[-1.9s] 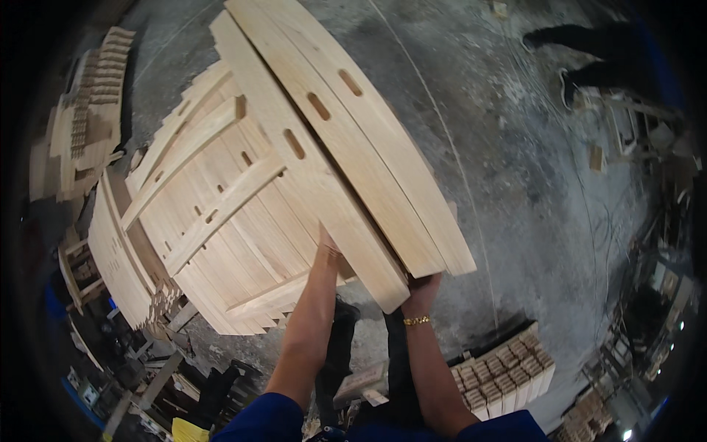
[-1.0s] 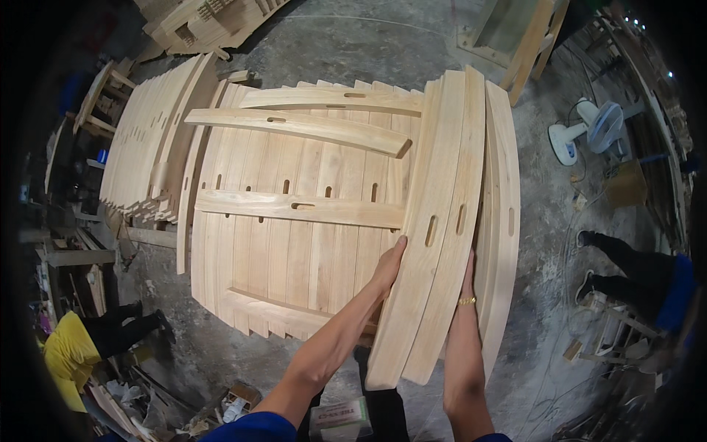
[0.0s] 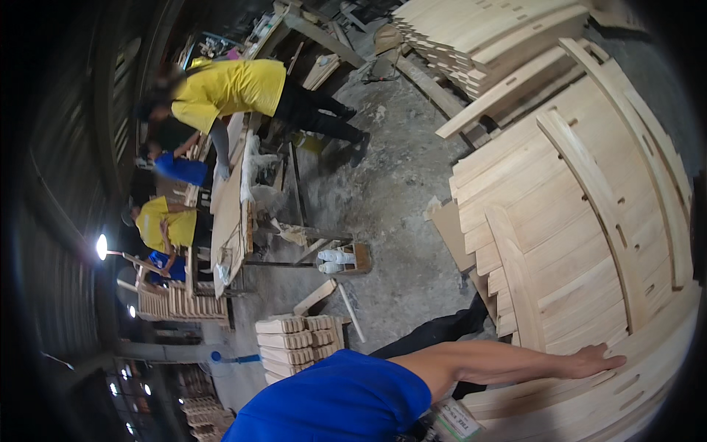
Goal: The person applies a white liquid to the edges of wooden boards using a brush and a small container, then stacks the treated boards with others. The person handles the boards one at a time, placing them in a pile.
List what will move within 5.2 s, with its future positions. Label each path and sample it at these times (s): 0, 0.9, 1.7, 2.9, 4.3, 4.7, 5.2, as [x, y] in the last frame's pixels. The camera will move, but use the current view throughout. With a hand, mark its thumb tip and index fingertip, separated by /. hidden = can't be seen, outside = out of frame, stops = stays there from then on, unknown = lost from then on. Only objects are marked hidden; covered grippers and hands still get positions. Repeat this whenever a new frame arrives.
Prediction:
double bundle of slotted wooden boards: [613, 400] [190, 180] [184, 188] [191, 188] hidden hidden hidden
stack of curved slotted boards: [503, 88] [503, 88] [503, 88] [503, 88] [522, 60] [529, 55] [536, 57]
left hand: [621, 358]/[602, 354] [259, 191]/[274, 190] [219, 197]/[231, 198] [267, 199]/[280, 196] [467, 138]/[465, 136] [475, 113]/[480, 124] [486, 121]/[490, 132]
right hand: [632, 341]/[626, 330] [269, 151]/[283, 158] [223, 172]/[234, 179] [430, 349]/[441, 362] [493, 108]/[512, 112] [509, 95]/[523, 108] [513, 104]/[525, 115]

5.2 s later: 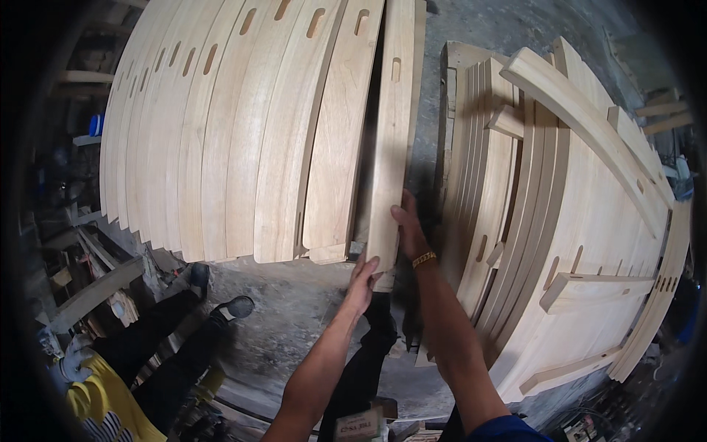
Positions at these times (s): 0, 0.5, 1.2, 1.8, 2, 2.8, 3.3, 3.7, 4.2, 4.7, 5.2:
stack of curved slotted boards: [665, 284] [665, 284] [665, 284] [665, 284] [665, 284] [665, 284] [656, 284] [656, 284] [655, 292] [660, 287] [656, 309]
stack of curved slotted boards: [394, 94] [443, 277] [675, 319] [617, 389] [621, 391] hidden [670, 310] [680, 324] hidden [671, 335] [652, 348]
left hand: [371, 257]/[375, 251] [357, 221]/[400, 226] [516, 400]/[510, 360] [603, 373]/[589, 351] [605, 382]/[591, 359] [663, 302]/[655, 285] [664, 283]/[651, 259] [656, 288]/[641, 273] [650, 306]/[637, 297] [663, 280]/[651, 282] [653, 315]/[639, 305]
right hand: [390, 205]/[398, 184] [388, 356]/[408, 308] outside/[564, 429] [607, 369]/[601, 356] [604, 374]/[598, 359] [662, 314]/[660, 292] [655, 303]/[646, 289] [655, 304]/[643, 295] [652, 289]/[642, 291] [654, 309]/[639, 303] [653, 331]/[637, 328]

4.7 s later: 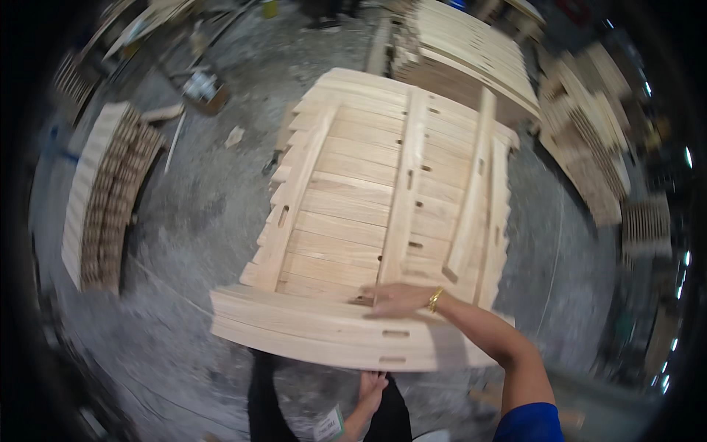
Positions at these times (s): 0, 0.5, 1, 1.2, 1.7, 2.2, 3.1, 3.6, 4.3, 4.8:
stack of curved slotted boards: [381, 358] [347, 373] [143, 384] [99, 353] [88, 106] outside outside outside outside outside
stack of curved slotted boards: [376, 329] [330, 341] [131, 356] [83, 323] [102, 65] outside outside outside outside outside
left hand: [386, 373]/[372, 354] [343, 358]/[343, 331] [129, 419]/[137, 371] [78, 394]/[94, 342] unknown
right hand: [372, 308]/[364, 288] [338, 334]/[324, 314] [135, 357]/[147, 334] [93, 325]/[110, 312] [107, 70]/[116, 85] outside outside outside stops

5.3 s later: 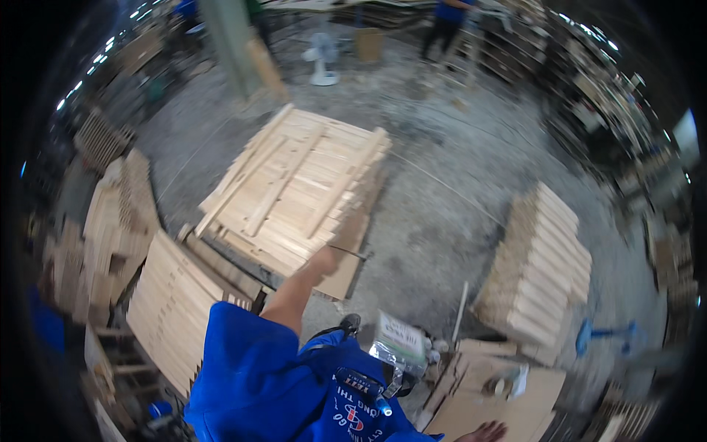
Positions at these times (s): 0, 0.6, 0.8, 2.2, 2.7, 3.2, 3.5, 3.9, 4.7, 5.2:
curved slotted wooden board: [345, 186] [345, 186] [345, 186] [343, 142] [337, 175] [333, 180] [331, 181] [331, 189] stops
curved slotted wooden board: [285, 179] [285, 179] [285, 179] [317, 178] [312, 176] [317, 179] [316, 175] [314, 176] hidden hidden
curved slotted wooden board: [240, 186] [240, 186] [240, 186] [240, 186] [240, 186] [240, 186] [240, 186] [244, 182] [329, 109] [319, 156]
curved slotted wooden board: [249, 155] [249, 155] [249, 155] [249, 155] [249, 155] [249, 155] [249, 155] [249, 155] [258, 149] [294, 154]
left hand: [326, 260]/[322, 261] [340, 308]/[335, 318] [363, 319]/[363, 329] [322, 200]/[308, 200] [326, 223]/[315, 226] [314, 239]/[311, 244] [307, 235]/[303, 241] [240, 188]/[236, 182] [256, 170]/[244, 170] [296, 186]/[283, 183]
right hand: [498, 439]/[504, 429] [424, 192]/[422, 189] [389, 189]/[384, 184] [352, 154]/[356, 148] [320, 179]/[326, 179] [313, 181]/[322, 177] [314, 175]/[318, 174] [334, 148]/[334, 148] [339, 135]/[343, 127] [311, 170]/[325, 164]

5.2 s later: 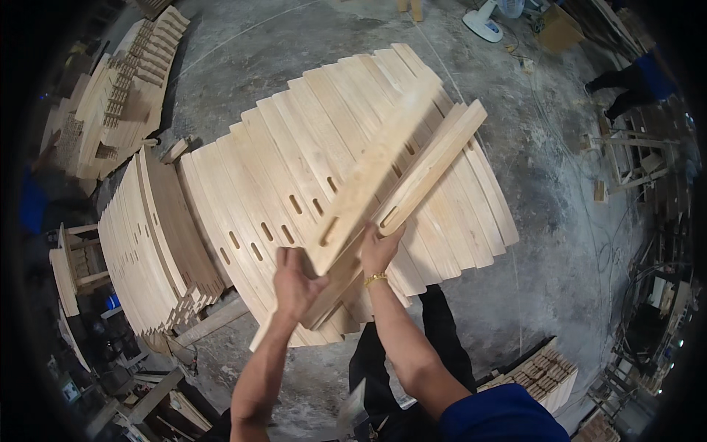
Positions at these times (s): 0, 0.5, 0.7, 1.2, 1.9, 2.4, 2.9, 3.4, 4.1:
curved slotted wooden board: [403, 201] [376, 217] hidden hidden hidden hidden hidden hidden hidden
curved slotted wooden board: [353, 199] [374, 232] [389, 211] [393, 198] [395, 194] [379, 217] [364, 229] hidden hidden
curved slotted wooden board: [477, 155] [477, 155] [477, 155] [458, 146] [488, 132] [509, 174] [375, 234] [380, 245] [351, 270]
left hand: [323, 275]/[302, 255] [360, 251]/[345, 229] [372, 243]/[360, 229] [358, 250]/[348, 236] [355, 255]/[346, 239] [338, 237]/[333, 228] [363, 285]/[344, 251] [371, 242]/[362, 233] [212, 296]/[220, 289]
right hand: [372, 225]/[403, 221] [372, 239]/[367, 233] [403, 239]/[408, 231] [466, 186]/[480, 175] [513, 168]/[513, 169] [492, 189]/[494, 177] [393, 233]/[396, 225] [396, 234]/[360, 225] [241, 286]/[247, 269]

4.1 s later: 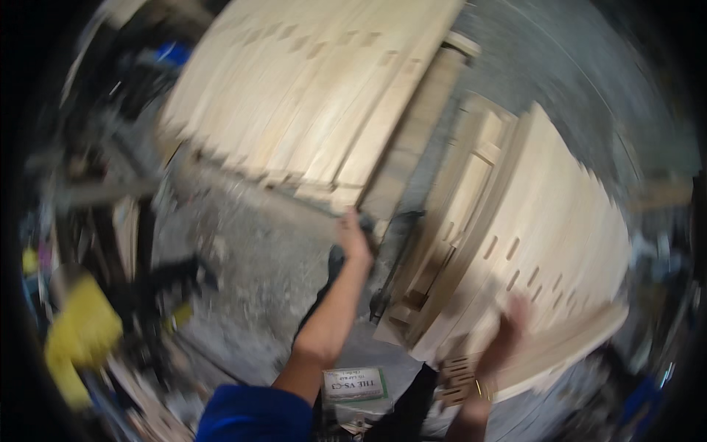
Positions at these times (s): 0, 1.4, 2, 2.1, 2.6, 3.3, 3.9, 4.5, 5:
curved slotted wooden board: [552, 359] [552, 359] [552, 359] [552, 359] [552, 359] [552, 359] [539, 333] [521, 327] [518, 334]
stack of curved slotted boards: [400, 83] [344, 112] [362, 134] [339, 146] [457, 183] [585, 396] [557, 365] stops
left hand: [344, 221]/[352, 220] [296, 189]/[300, 199] [322, 199]/[331, 195] [335, 187]/[341, 191] [292, 255]/[305, 240] [522, 407]/[531, 376] [550, 319]/[539, 302] [514, 329]/[499, 321] [509, 351]/[485, 333]
right hand: [506, 306]/[503, 286] [350, 129]/[362, 131] [364, 168]/[354, 165] [363, 172]/[360, 166] [333, 268]/[403, 246] [527, 390]/[520, 368] [519, 360]/[509, 343] [523, 349]/[510, 336] [507, 363]/[494, 349]

